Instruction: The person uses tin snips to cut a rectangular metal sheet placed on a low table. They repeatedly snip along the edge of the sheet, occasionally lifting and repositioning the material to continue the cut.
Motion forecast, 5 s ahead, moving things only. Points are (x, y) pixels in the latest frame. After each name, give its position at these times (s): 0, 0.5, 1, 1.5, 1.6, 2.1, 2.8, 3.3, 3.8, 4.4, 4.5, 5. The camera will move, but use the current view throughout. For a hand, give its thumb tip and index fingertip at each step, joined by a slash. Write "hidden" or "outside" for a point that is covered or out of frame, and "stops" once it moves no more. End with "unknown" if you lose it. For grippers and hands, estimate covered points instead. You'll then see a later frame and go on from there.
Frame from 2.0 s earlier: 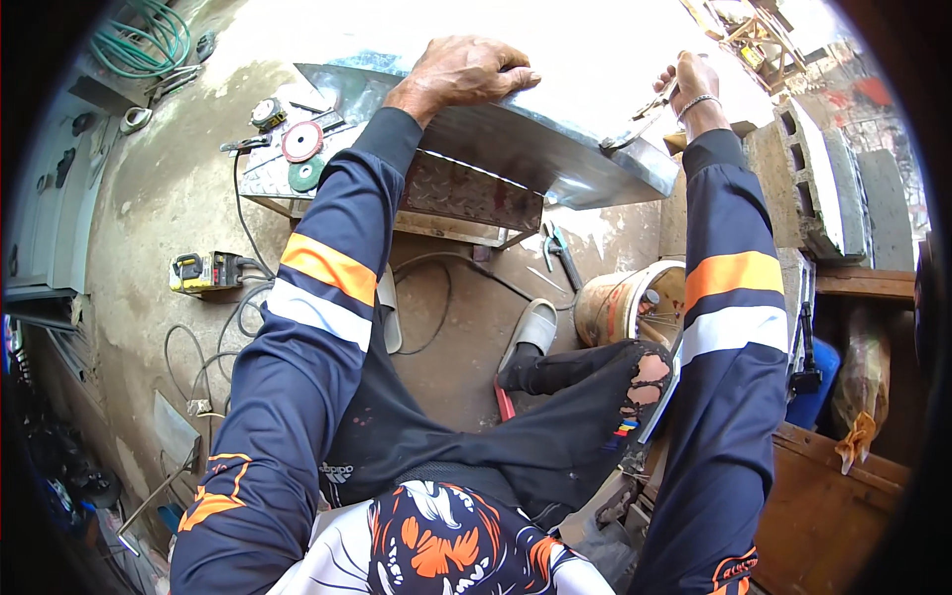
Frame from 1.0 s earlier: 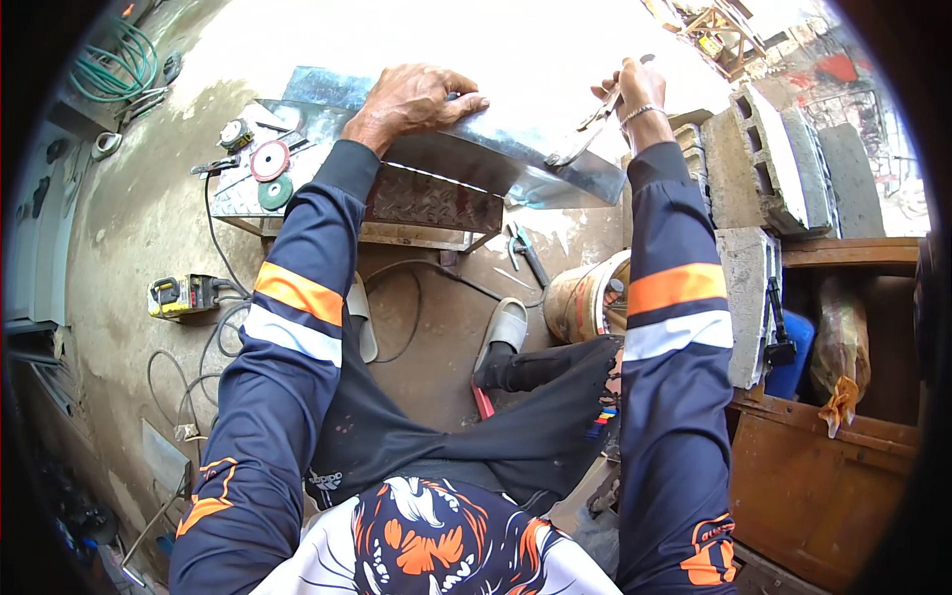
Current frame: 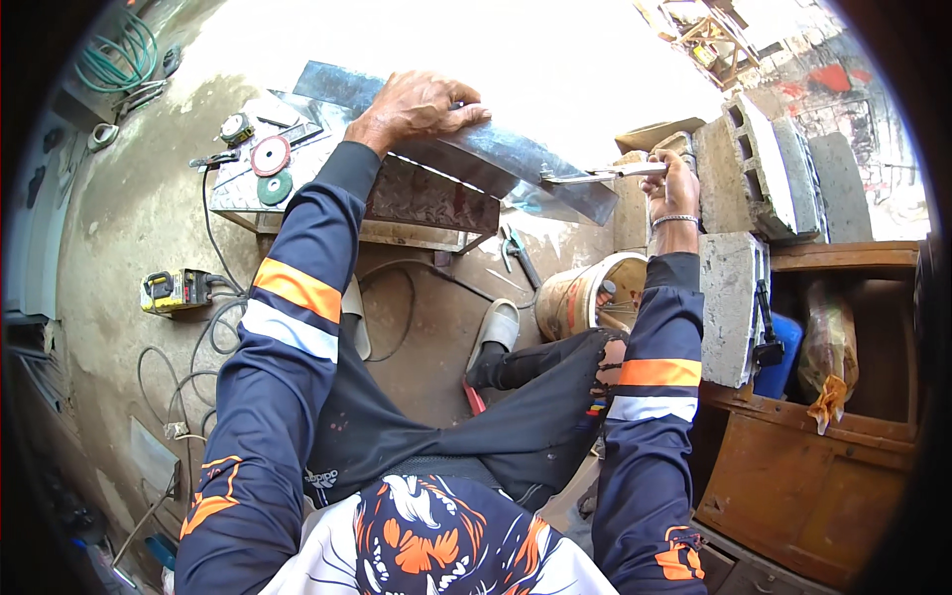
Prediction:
galvanized metal sheet: (464, 149) (457, 157) (464, 156) (399, 201) (400, 225) (412, 242) (432, 213) (434, 203) (444, 196) (434, 196) stops
locking C-clamp pliers: (610, 173) (615, 164) (625, 167) (600, 240) (587, 262) (522, 321) (514, 321) (510, 298) (529, 284) (516, 278) (524, 277) (543, 294)
left hand: (487, 116)/(470, 104) (496, 125)/(475, 114) (498, 126)/(481, 116) (452, 242)/(442, 203) (440, 264)/(427, 230) (415, 307)/(414, 296) (406, 280)/(416, 270) (413, 273)/(424, 268) (446, 272)/(446, 250) (518, 284)/(538, 282) (519, 287)/(535, 292) (547, 310)/(552, 324)
right hand: (660, 149)/(652, 153) (653, 138)/(645, 141) (659, 140)/(653, 144) (658, 210)/(660, 200) (645, 235)/(649, 225) (594, 308)/(587, 308) (534, 330)/(534, 330) (534, 308)/(528, 304) (548, 291)/(561, 286) (545, 283)/(555, 278) (547, 275)/(561, 271) (574, 306)/(584, 313)

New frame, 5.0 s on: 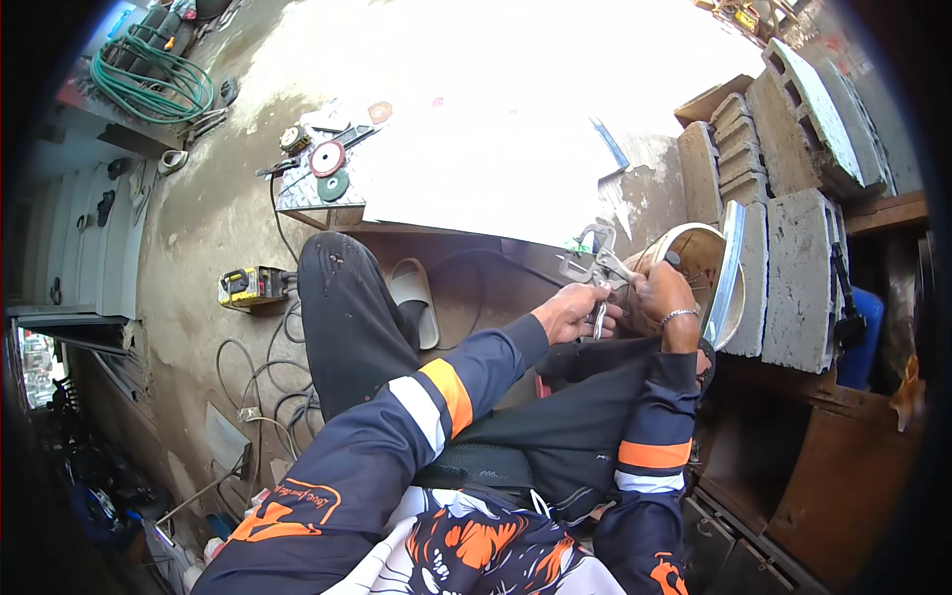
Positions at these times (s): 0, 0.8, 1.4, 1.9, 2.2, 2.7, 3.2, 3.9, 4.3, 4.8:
galvanized metal sheet: (483, 178) (487, 186) (486, 174) (489, 178) (517, 180) (506, 189) (520, 182) (507, 182) (518, 181) (523, 184)
locking C-clamp pliers: (602, 268) (747, 210) (707, 189) (726, 205) (733, 207) (708, 196) (650, 192) (549, 294) (551, 305) (519, 305)
left hand: (607, 284)/(614, 300) (496, 241)/(497, 238) (494, 248)/(493, 241) (492, 229)/(492, 226) (482, 215)/(482, 212) (443, 145)/(446, 145) (467, 123)/(470, 117) (403, 180)/(394, 155) (438, 162)/(429, 151) (438, 154)/(437, 138)
right hand: (634, 278)/(648, 287) (715, 219)/(692, 235) (685, 222)/(694, 226) (704, 225)/(698, 222) (710, 222)/(705, 215) (688, 220)/(680, 214) (643, 221)/(636, 212) (568, 336)/(573, 339) (560, 345)/(560, 334) (533, 342)/(533, 313)

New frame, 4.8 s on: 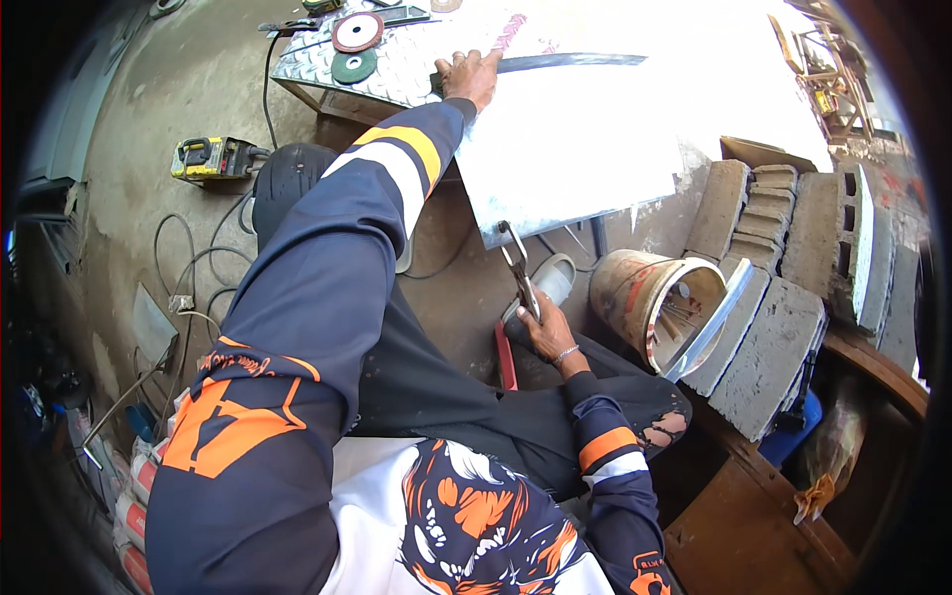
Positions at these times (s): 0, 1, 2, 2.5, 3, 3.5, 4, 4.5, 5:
galvanized metal sheet: (568, 144) (561, 144) (565, 126) stops
locking C-clamp pliers: (518, 268) (512, 265) (503, 242) (476, 210) (488, 215) (482, 207) (478, 210) (488, 212) (494, 222)
left hand: (491, 73)/(497, 56) (496, 116)/(498, 54) (494, 156)/(477, 138) (480, 276)/(480, 264) (506, 241)/(492, 241) (493, 230)/(479, 233) (485, 233)/(473, 236) (494, 234)/(480, 240) (482, 140)/(484, 158)
right hand: (521, 311)/(529, 281) (524, 295)/(527, 280) (512, 285)/(518, 274) (479, 253)/(490, 245) (476, 257)/(490, 248) (469, 245)/(471, 242) (453, 251)/(456, 255) (476, 251)/(486, 239) (481, 257)/(496, 251)

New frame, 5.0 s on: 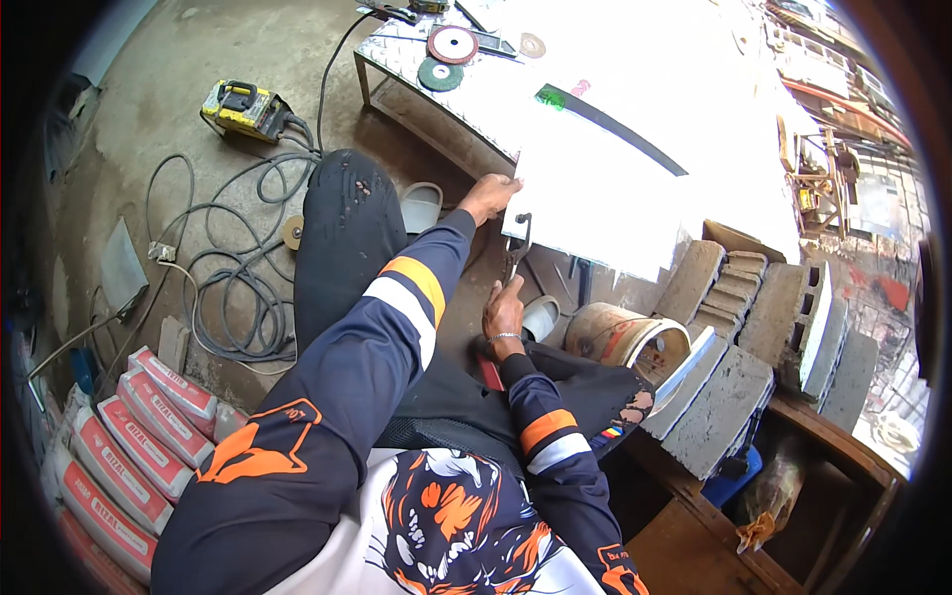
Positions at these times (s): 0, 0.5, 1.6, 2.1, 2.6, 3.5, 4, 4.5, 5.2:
left hand: (524, 180)/(517, 195) (534, 275)/(510, 277) (524, 261)/(508, 273) (520, 264)/(500, 258) (527, 280)/(517, 274) (494, 263)/(501, 287) (496, 300)/(505, 286) (507, 266)/(509, 288) (540, 271)/(511, 278)
right hand: (497, 283)/(509, 280) (488, 290)/(498, 285) (496, 298)/(508, 290) (492, 304)/(493, 308) (499, 306)/(503, 299) (497, 276)/(505, 282) (492, 271)/(508, 276) (513, 274)/(522, 280) (510, 283)/(520, 277)

